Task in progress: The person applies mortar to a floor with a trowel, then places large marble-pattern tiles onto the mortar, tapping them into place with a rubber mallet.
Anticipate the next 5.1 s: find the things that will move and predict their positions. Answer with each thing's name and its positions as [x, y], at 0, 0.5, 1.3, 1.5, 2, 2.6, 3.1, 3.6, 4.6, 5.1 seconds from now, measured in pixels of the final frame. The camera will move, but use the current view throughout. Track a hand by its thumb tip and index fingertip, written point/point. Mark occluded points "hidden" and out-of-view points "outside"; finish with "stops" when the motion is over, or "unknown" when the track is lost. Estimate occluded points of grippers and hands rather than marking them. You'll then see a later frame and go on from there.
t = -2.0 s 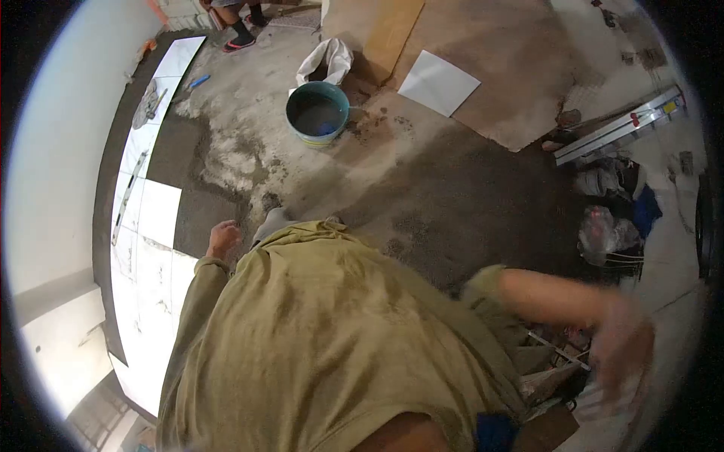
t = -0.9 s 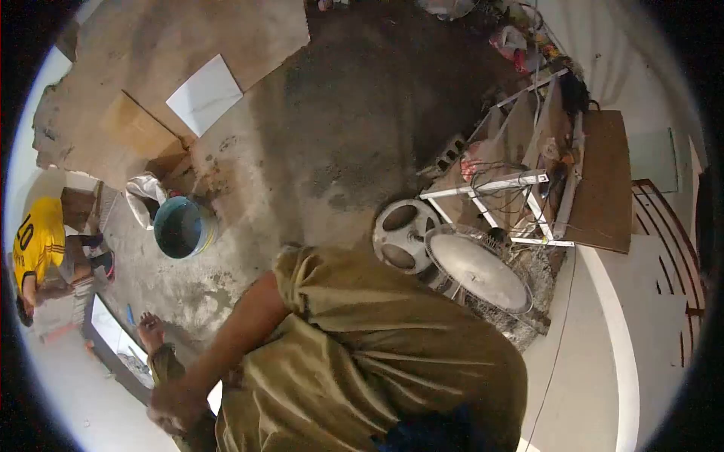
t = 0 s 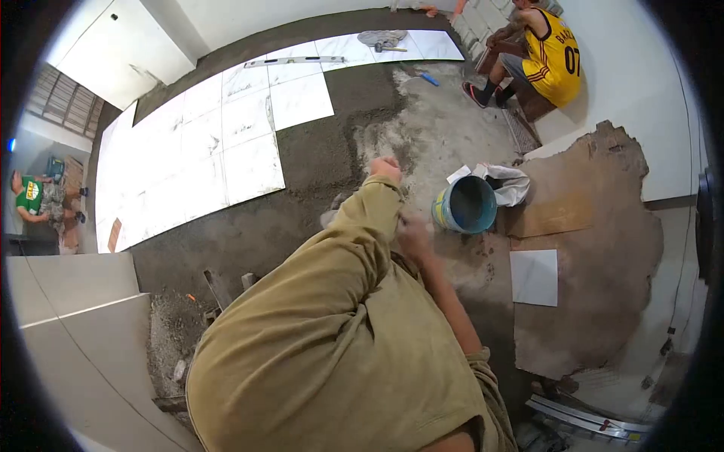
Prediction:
left hand: [378, 157]/[381, 155] [333, 96]/[338, 97] [315, 107]/[321, 109] [287, 102]/[291, 100] [251, 135]/[255, 133] [251, 92]/[256, 90] [267, 143]/[266, 149] [299, 70]/[301, 73] [402, 39]/[397, 41] [448, 37]/[450, 38]
right hand: [396, 220]/[396, 218] [314, 169]/[318, 172] [260, 92]/[263, 95] [259, 104]/[267, 99] [239, 121]/[250, 128] [251, 111]/[254, 115] [330, 73]/[331, 74] [373, 45]/[373, 49] [447, 44]/[447, 47] [480, 35]/[481, 38]

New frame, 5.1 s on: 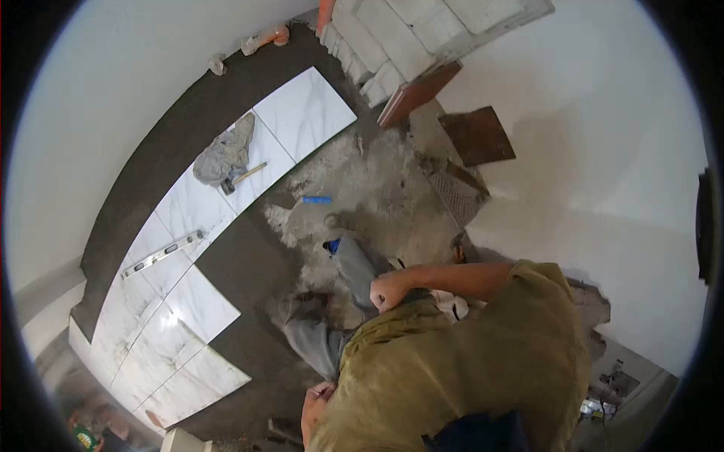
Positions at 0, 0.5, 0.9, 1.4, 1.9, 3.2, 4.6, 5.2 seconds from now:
white marble-pattern tile with brown back: [422, 94] [422, 94] [418, 96] [427, 107] [429, 115] [329, 154] [210, 270] [192, 314]
crumpled grey rag: [224, 154] [224, 154] [224, 154] [225, 156] [211, 130] [184, 200] hidden [188, 207]
left hand: [332, 393]/[334, 392] [210, 320]/[211, 318] [235, 321]/[240, 324] [237, 190]/[232, 188] [200, 139]/[193, 140] [175, 219]/[159, 222] [199, 313]/[195, 293] [182, 314]/[174, 293]
right hand: [382, 310]/[384, 306] [420, 93]/[419, 97] [422, 87]/[426, 86] [437, 93]/[437, 95] [439, 121]/[439, 118] [366, 210]/[357, 200] [255, 288]/[243, 295] [229, 321]/[226, 322]

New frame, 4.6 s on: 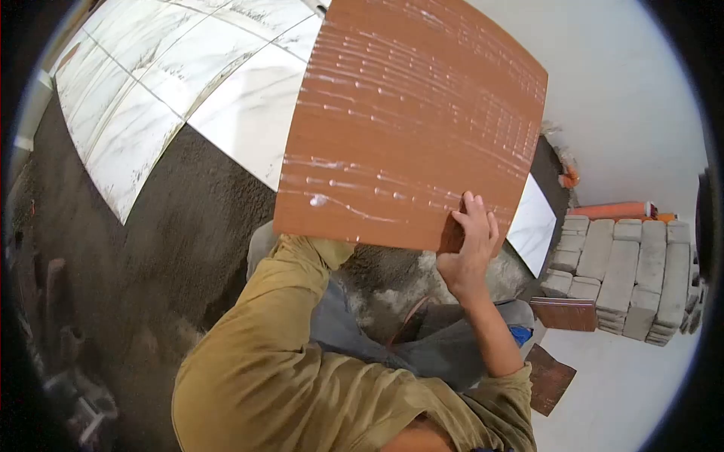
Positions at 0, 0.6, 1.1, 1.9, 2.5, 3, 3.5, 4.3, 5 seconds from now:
white marble-pattern tile with brown back: [416, 122] [441, 59] [328, 126] [328, 70] [382, 116] [427, 159] [370, 178] [367, 176] [364, 175]
left hand: [361, 76]/[386, 77] [383, 23]/[400, 29] [330, 51]/[356, 51] [311, 63]/[336, 64] [364, 50]/[374, 59] [348, 130]/[343, 119] [311, 149]/[301, 150] [302, 149]/[294, 143] [301, 151]/[297, 150]
right hand: [456, 237]/[456, 210] [586, 198]/[595, 188] [415, 250]/[397, 219] [370, 237]/[368, 193] [488, 213]/[494, 189] [493, 209]/[486, 206] [423, 217]/[419, 218] [417, 211]/[408, 215] [414, 213]/[408, 220]

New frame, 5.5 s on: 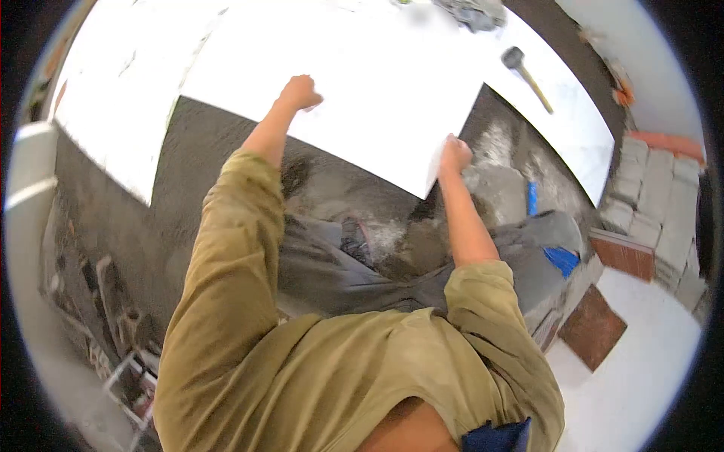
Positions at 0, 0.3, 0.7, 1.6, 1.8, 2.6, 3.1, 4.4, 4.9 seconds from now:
rubber mallet with wooden handle: [524, 73] [524, 73] [524, 73] [524, 73] [524, 73] [524, 73] [524, 73] [503, 64] [445, 72]
left hand: [314, 98]/[306, 93] [327, 105]/[313, 97] [350, 107]/[320, 76] [367, 83]/[326, 58] [366, 84]/[325, 59] [387, 96]/[356, 61] [398, 97]/[372, 72] unknown
right hand: [451, 135]/[448, 140] [454, 138]/[462, 140] [446, 142]/[453, 147] [445, 141]/[454, 145] [447, 140]/[456, 145] [446, 140]/[454, 143] [443, 138]/[455, 141] [511, 79]/[512, 86] [456, 84]/[460, 91]

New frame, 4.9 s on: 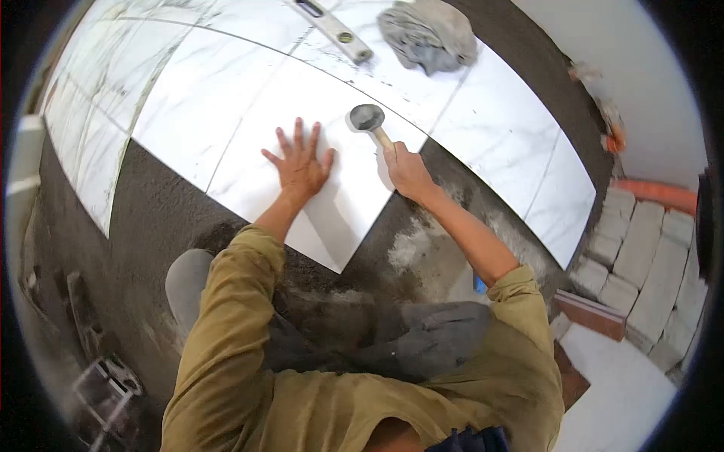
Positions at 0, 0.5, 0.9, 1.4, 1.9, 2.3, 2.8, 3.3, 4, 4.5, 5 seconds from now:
rubber mallet with wooden handle: [377, 132] [316, 91] [338, 112] [345, 169] [362, 163] [346, 163] [316, 134] [318, 144] [254, 172] [266, 157] [337, 208]
left hand: [330, 152]/[315, 124] [325, 152]/[311, 126] [308, 159]/[298, 140] [287, 162]/[273, 135] [289, 159]/[276, 132] [290, 155]/[277, 129] unknown
right hand: [385, 149]/[393, 156] [326, 112]/[334, 111] [342, 129]/[348, 129] [352, 195]/[349, 196] [363, 182]/[370, 190] [354, 183]/[369, 183] [320, 155]/[336, 157] [322, 160]/[339, 164] [259, 176]/[272, 172] [281, 172]/[281, 164] [340, 228]/[347, 235]

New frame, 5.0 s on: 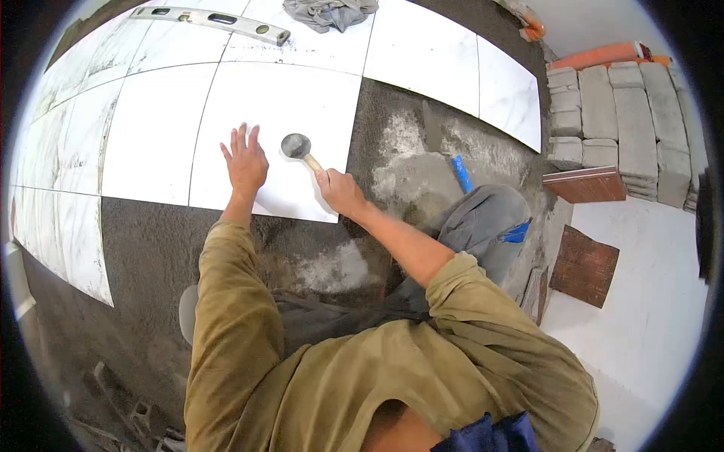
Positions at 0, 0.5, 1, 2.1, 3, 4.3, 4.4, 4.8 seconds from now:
white marble-pattern tile with brown back: [277, 138] [277, 138] [277, 138] [277, 138] [277, 138] [272, 141] [268, 142] [228, 163]
rubber mallet with wooden handle: [309, 159] [307, 120] [314, 182] [354, 73] [405, 44] stops
left hand: [256, 145]/[255, 128] [259, 148]/[262, 124] [277, 155]/[269, 122] [279, 156]/[269, 120] [257, 241]/[257, 230] [241, 210]/[251, 198] [241, 193]/[255, 183] [177, 225]/[174, 208]
right hand: [318, 172]/[328, 180] [315, 137]/[326, 145] [322, 199]/[331, 203] [351, 87]/[358, 95] [393, 63]/[396, 64] [395, 122]/[396, 122] [400, 119]/[401, 120] [449, 110]/[450, 110]

